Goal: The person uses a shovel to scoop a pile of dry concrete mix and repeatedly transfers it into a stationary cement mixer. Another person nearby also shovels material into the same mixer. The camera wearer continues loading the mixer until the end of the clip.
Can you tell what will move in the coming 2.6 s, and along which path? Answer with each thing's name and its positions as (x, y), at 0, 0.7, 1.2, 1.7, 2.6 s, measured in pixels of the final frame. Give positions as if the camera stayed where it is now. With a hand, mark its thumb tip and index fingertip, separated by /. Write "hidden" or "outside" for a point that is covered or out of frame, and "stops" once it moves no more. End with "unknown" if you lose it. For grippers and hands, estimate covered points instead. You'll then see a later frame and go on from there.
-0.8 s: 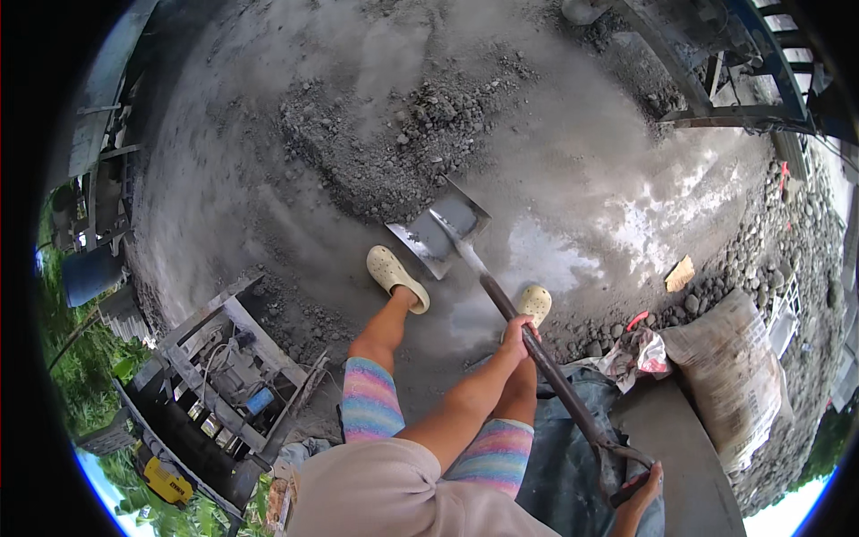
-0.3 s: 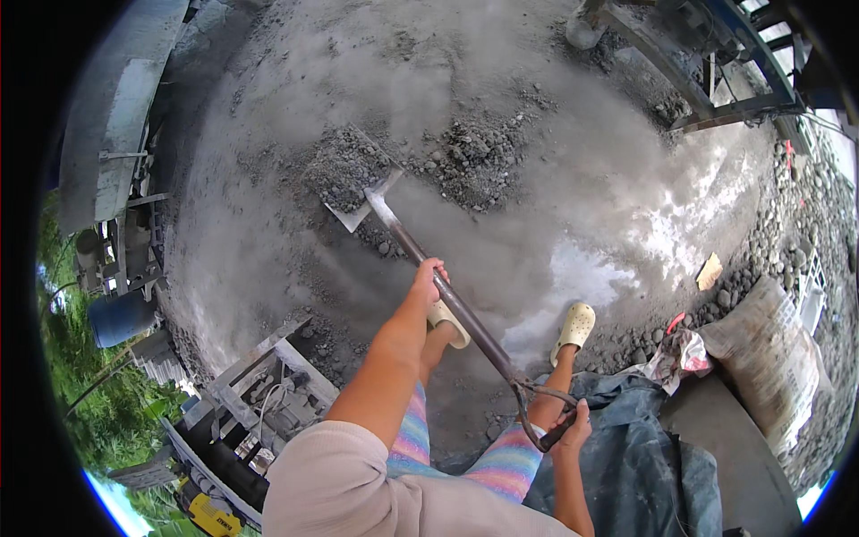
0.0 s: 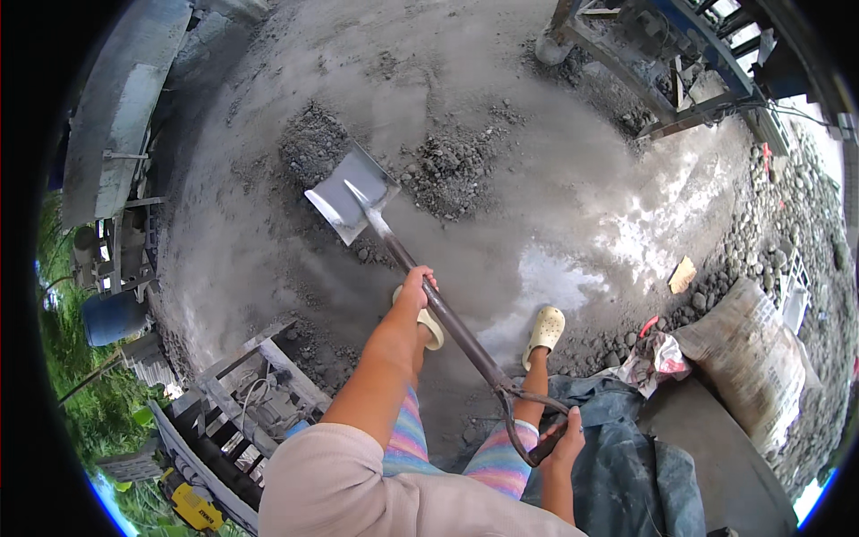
metal shovel with dark D-grip handle: (432, 297) (561, 295) (449, 213) (584, 294) (445, 196)
left hand: (435, 271)/(431, 275) (581, 303)/(577, 308) (453, 199)/(449, 204) (601, 305)/(598, 309) (441, 164)/(436, 167)
right hand: (582, 413)/(568, 427) (705, 428)/(691, 443) (629, 328)/(619, 347) (720, 453)/(701, 461) (616, 319)/(605, 333)

